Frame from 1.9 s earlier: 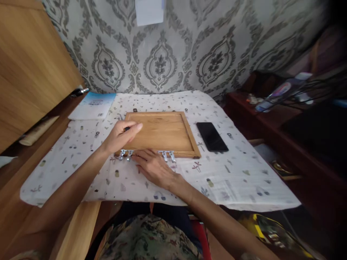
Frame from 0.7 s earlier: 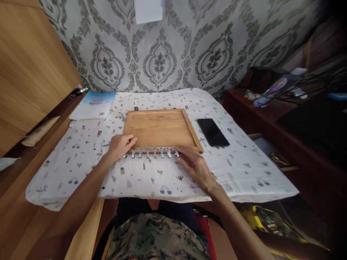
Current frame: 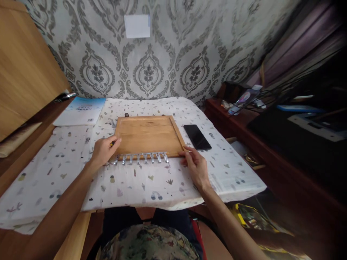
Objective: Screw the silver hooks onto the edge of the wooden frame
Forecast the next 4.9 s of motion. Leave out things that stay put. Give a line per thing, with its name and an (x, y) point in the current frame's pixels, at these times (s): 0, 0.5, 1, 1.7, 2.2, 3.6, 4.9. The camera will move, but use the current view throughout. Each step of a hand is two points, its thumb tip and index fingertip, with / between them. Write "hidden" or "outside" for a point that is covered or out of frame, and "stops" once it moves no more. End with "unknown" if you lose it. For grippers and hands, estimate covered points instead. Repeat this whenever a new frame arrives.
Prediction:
yellow-handled screwdriver: (113, 143) (97, 123) (107, 125) (121, 128) (136, 138) (159, 151) (149, 150)
left hand: (120, 140)/(113, 147) (102, 122)/(103, 126) (116, 122)/(113, 119) (123, 127)/(124, 131) (147, 140)/(142, 147) (167, 151)/(161, 158) (160, 150)/(167, 154)
right hand: (186, 150)/(183, 148) (181, 151)/(180, 150) (166, 139)/(162, 138) (146, 139)/(142, 138) (145, 145)/(138, 137) (174, 168)/(175, 171) (173, 160)/(175, 165)

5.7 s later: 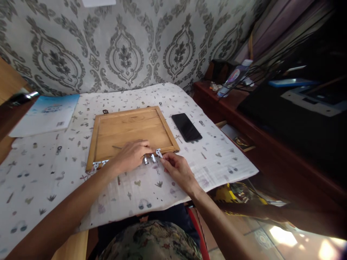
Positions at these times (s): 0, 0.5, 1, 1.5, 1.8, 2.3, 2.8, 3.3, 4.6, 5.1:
yellow-handled screwdriver: (126, 149) (125, 149) (124, 150) (122, 149) (122, 149) (123, 149) (122, 150) (122, 150) (187, 149) (168, 161)
left hand: (141, 152)/(156, 155) (143, 152)/(156, 154) (142, 153)/(156, 153) (143, 153)/(155, 154) (144, 153)/(155, 154) (144, 154)/(155, 155) (145, 155)/(148, 157) (143, 154)/(147, 156) (144, 151)/(156, 152) (146, 152)/(155, 154)
right hand: (160, 159)/(162, 164) (161, 159)/(161, 163) (161, 159)/(161, 163) (161, 158)/(159, 159) (161, 160)/(158, 152) (159, 160)/(157, 156) (146, 156)/(145, 158) (143, 153)/(143, 156) (204, 140)/(198, 141) (158, 160)/(162, 166)

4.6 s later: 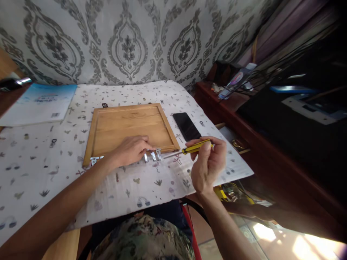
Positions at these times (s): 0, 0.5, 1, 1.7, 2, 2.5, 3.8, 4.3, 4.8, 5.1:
yellow-handled screwdriver: (191, 149) (169, 160) (171, 160) (171, 161) (170, 161) (169, 160) (170, 159) (171, 158) (174, 143) (166, 139)
right hand: (211, 141)/(202, 141) (158, 158)/(162, 164) (162, 158)/(161, 163) (162, 158)/(162, 163) (162, 157)/(162, 164) (162, 157)/(162, 163) (161, 156)/(163, 161) (160, 154)/(163, 160) (198, 113)/(196, 138) (187, 113)/(186, 136)

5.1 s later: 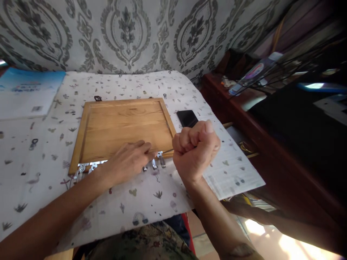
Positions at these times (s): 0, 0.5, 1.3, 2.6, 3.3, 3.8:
yellow-handled screwdriver: (171, 151) (168, 151) (165, 151) (161, 160) (165, 157) (168, 158)
left hand: (146, 158)/(153, 157) (146, 159)/(152, 158) (145, 156)/(154, 158) (46, 123)/(56, 120) (70, 121)/(66, 116) (120, 133)/(118, 135)
right hand: (204, 117)/(198, 147) (193, 117)/(192, 146) (180, 121)/(185, 147) (168, 128)/(185, 149) (176, 123)/(186, 148) (184, 123)/(187, 148)

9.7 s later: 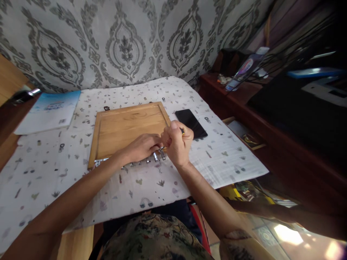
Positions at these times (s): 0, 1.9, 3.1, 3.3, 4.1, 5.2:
yellow-handled screwdriver: (172, 140) (161, 146) (165, 148) stops
left hand: (160, 146)/(162, 151) (91, 116)/(86, 113) (159, 150)/(159, 152) (159, 150)/(158, 153) (159, 150)/(158, 150) (160, 153)/(159, 145)

